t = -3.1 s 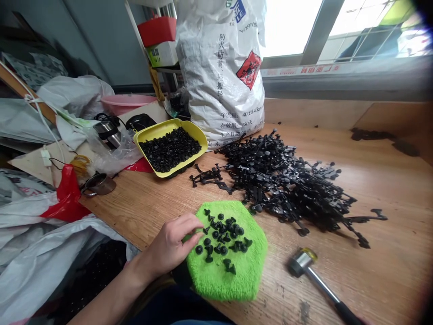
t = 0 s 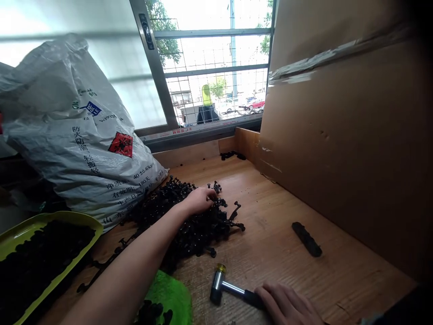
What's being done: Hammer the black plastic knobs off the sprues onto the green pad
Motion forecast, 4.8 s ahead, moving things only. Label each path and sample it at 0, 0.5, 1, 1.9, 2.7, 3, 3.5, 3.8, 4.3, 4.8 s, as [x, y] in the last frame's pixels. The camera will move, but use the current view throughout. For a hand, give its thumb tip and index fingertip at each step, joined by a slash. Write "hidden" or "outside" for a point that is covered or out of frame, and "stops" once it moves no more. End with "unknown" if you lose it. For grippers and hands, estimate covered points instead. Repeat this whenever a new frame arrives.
small mallet with yellow tip: hidden hidden [239, 295] outside outside outside outside outside outside outside
black plastic sprue with knobs: [216, 191] [139, 197] outside outside outside outside outside outside outside outside
left hand: [212, 202]/[218, 201] [147, 195]/[151, 192] outside outside outside outside outside outside outside outside

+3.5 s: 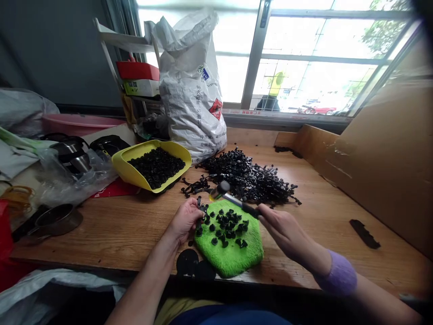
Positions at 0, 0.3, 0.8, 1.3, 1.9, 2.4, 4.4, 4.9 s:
small mallet with yellow tip: [242, 205] [239, 207] [240, 208] [255, 208] [256, 209] [242, 209] [284, 218] [282, 220]
left hand: [206, 212]/[199, 207] [206, 212]/[199, 206] [206, 211]/[200, 207] [204, 209]/[202, 203] [210, 210]/[211, 204] [211, 210]/[212, 205] [211, 188]/[213, 187] [177, 211]/[184, 209]
right hand: [256, 219]/[259, 227] [253, 222]/[258, 231] [252, 222]/[257, 231] [271, 219]/[266, 225] [273, 220]/[271, 227] [260, 217]/[262, 224] [304, 232]/[295, 231] [306, 235]/[296, 228]

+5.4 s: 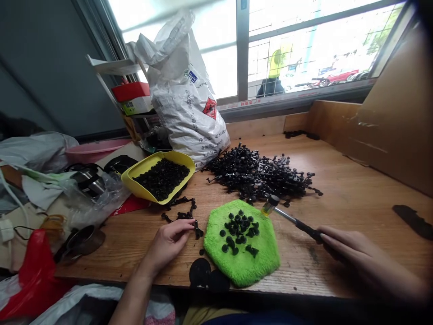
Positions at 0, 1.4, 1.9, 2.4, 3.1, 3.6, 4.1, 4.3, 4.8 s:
small mallet with yellow tip: [296, 222] hidden hidden [309, 226] [300, 234] [284, 235] [263, 238] [256, 248] [274, 232]
black plastic sprue with knobs: [189, 225] [157, 237] [154, 234] [167, 242] [215, 247] [217, 246] [216, 248] stops
left hand: [186, 232]/[193, 228] [156, 239]/[162, 226] [145, 233]/[146, 228] [173, 243]/[171, 244] [219, 242]/[216, 244] [222, 242]/[217, 244] [221, 241]/[216, 243] [221, 241]/[217, 243] [221, 243]/[217, 237]

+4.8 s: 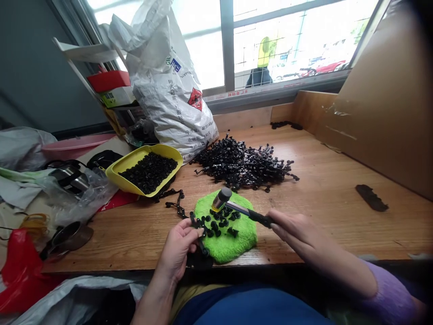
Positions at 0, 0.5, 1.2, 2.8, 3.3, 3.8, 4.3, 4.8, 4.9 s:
small mallet with yellow tip: [249, 213] [254, 210] [252, 212] hidden hidden [283, 205] [282, 206] stops
black plastic sprue with knobs: [199, 233] [196, 224] [198, 225] outside hidden hidden hidden hidden hidden
black plastic sprue with knobs: [178, 204] [178, 204] [178, 204] [178, 204] [178, 204] [182, 208] [191, 198] [210, 193] [211, 193]
left hand: [203, 227]/[201, 223] [200, 216]/[197, 220] [207, 217]/[202, 220] outside unknown
right hand: [274, 226]/[268, 231] [277, 223]/[266, 221] [274, 222]/[267, 224] unknown

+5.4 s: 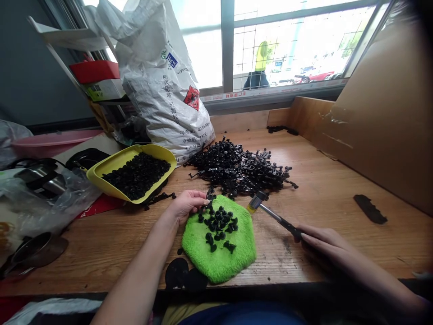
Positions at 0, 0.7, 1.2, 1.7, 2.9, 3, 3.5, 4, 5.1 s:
small mallet with yellow tip: [280, 220] [245, 208] [238, 208] [243, 196] [266, 204] [265, 205] [258, 204] [249, 202] hidden
black plastic sprue with knobs: [207, 201] [207, 202] [207, 202] [207, 202] [215, 199] [215, 199] [215, 201] [214, 202] [143, 266]
left hand: [211, 203]/[208, 200] [211, 204]/[209, 201] [209, 205]/[208, 201] [211, 203]/[207, 200] [219, 201]/[216, 198] [219, 201]/[216, 199] [221, 203]/[219, 201] [220, 203]/[219, 201] [134, 276]/[137, 270]
right hand: [304, 233]/[292, 230] [265, 218]/[264, 224] [258, 217]/[263, 224] [259, 211]/[258, 217] [289, 218]/[283, 222] [288, 218]/[282, 223] [279, 215]/[277, 223] [272, 208]/[275, 218] unknown

